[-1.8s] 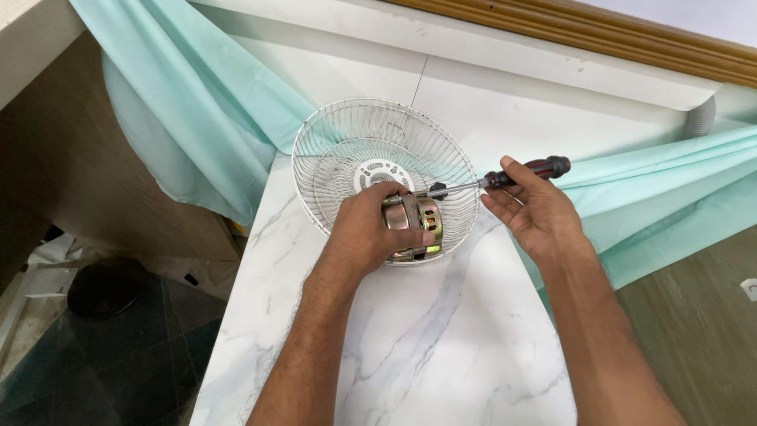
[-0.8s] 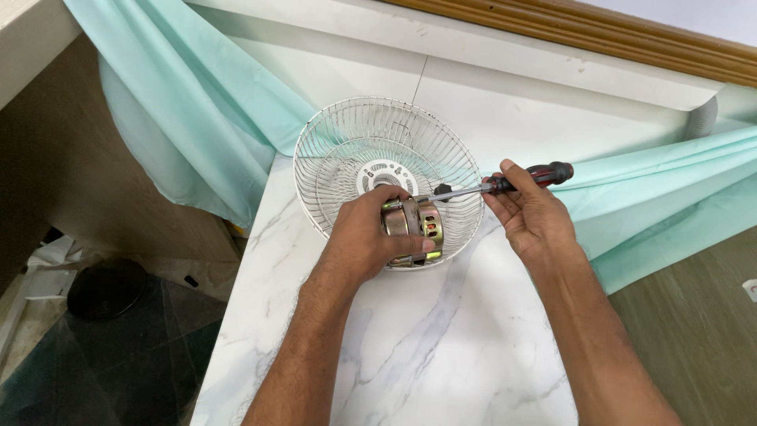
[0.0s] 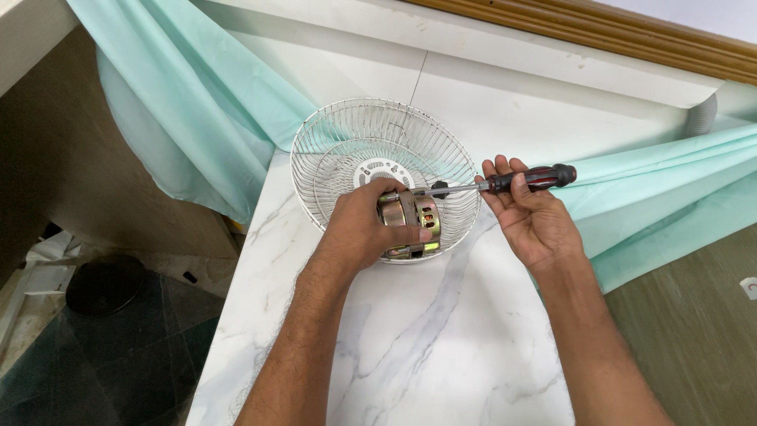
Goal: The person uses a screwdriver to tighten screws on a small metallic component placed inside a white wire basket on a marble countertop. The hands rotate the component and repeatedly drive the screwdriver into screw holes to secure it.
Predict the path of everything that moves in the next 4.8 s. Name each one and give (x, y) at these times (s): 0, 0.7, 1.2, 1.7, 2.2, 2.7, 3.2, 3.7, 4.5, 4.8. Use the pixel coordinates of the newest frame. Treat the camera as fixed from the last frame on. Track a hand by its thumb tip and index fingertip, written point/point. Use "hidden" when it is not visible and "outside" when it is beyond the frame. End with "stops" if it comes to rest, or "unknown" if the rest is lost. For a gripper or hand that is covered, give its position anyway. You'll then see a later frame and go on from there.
left hand: (431, 242)/(404, 193) (434, 251)/(407, 191) (436, 259)/(409, 193) (399, 200)/(407, 188) (399, 192)/(406, 186) (397, 186)/(403, 191) stops
right hand: (517, 173)/(513, 163) (529, 162)/(527, 181) (529, 164)/(529, 183) (520, 156)/(503, 164) (517, 166)/(512, 170) (530, 167)/(511, 169) (533, 171)/(518, 172) (532, 175)/(518, 173) (538, 173)/(524, 175) (530, 179)/(526, 170)

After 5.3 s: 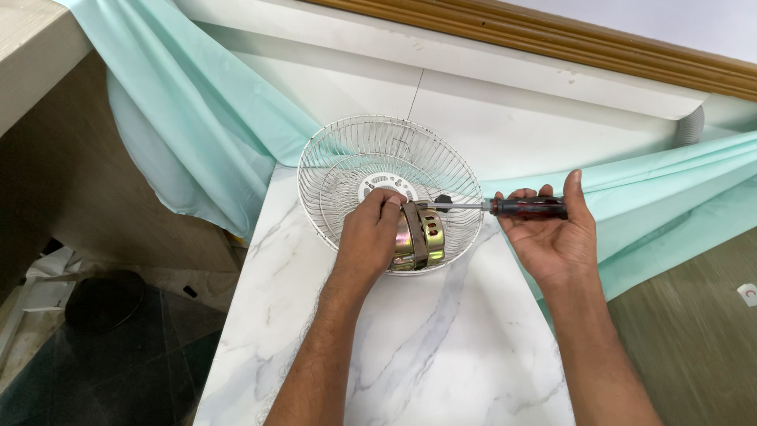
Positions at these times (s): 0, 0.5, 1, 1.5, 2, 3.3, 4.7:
screwdriver with black and red handle: (497, 207) (498, 198) (499, 193) (500, 193) (499, 189) (495, 189) (497, 195)
right hand: (578, 174)/(550, 193) (536, 190)/(525, 172) (528, 191)/(525, 173) (530, 189)/(530, 176) (528, 190)/(529, 173) (526, 191)/(525, 178) (528, 189)/(525, 179)

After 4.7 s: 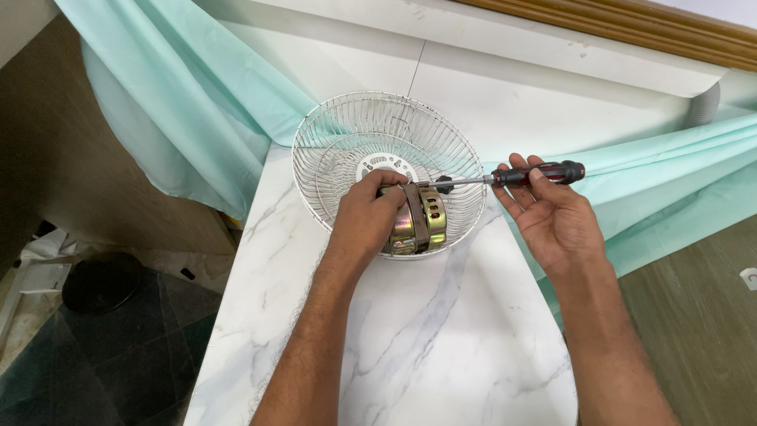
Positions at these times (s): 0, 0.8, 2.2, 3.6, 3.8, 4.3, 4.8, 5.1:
left hand: (396, 194)/(402, 186) (399, 182)/(399, 183) (384, 182)/(400, 184) (395, 187)/(402, 185) (393, 186)/(402, 184) (390, 186)/(401, 184) (401, 185)/(400, 189) (396, 182)/(402, 184)
right hand: (534, 172)/(531, 162) (531, 174)/(527, 172) (531, 169)/(529, 161) (543, 167)/(531, 170) (536, 170)/(530, 161) (546, 172)/(536, 170) (556, 166)/(542, 170) (562, 155)/(554, 165)

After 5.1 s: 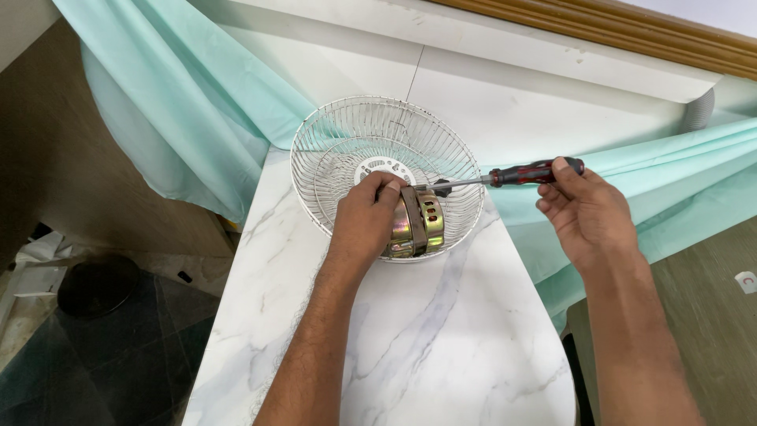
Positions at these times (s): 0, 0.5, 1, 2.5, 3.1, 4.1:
screwdriver with black and red handle: (499, 178) (503, 166) (497, 139) (497, 159) stops
right hand: (560, 157)/(553, 166) (557, 147)/(563, 135) (548, 104)/(543, 106) (521, 131)/(516, 137) (520, 144)/(520, 136) (535, 144)/(536, 137)

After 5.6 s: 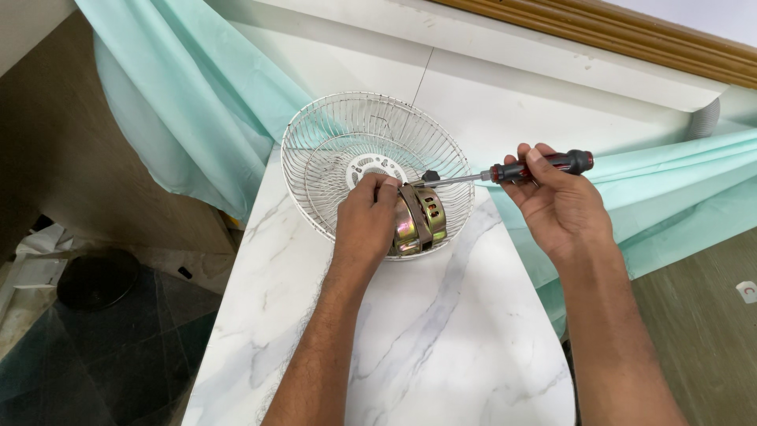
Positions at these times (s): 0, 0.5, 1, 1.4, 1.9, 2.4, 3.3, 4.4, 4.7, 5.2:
left hand: (391, 184)/(396, 187) (396, 185)/(397, 188) (399, 190)/(399, 189) (397, 187)/(399, 189) (390, 185)/(397, 188) (397, 190)/(400, 188) (400, 197)/(399, 189) (398, 188)/(400, 186) stops

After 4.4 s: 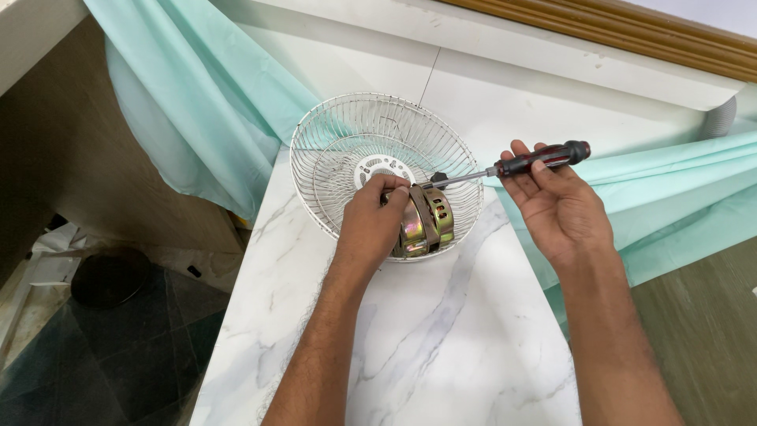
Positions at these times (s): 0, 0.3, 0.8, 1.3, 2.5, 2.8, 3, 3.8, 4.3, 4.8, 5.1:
right hand: (540, 161)/(539, 151) (544, 155)/(540, 157) (544, 158)/(540, 152) (542, 160)/(541, 145) (551, 152)/(548, 159) (544, 159)/(548, 150) (575, 141)/(551, 157) (565, 151)/(559, 157) (554, 154)/(551, 159) (553, 152)/(546, 158) (549, 159)/(547, 166)

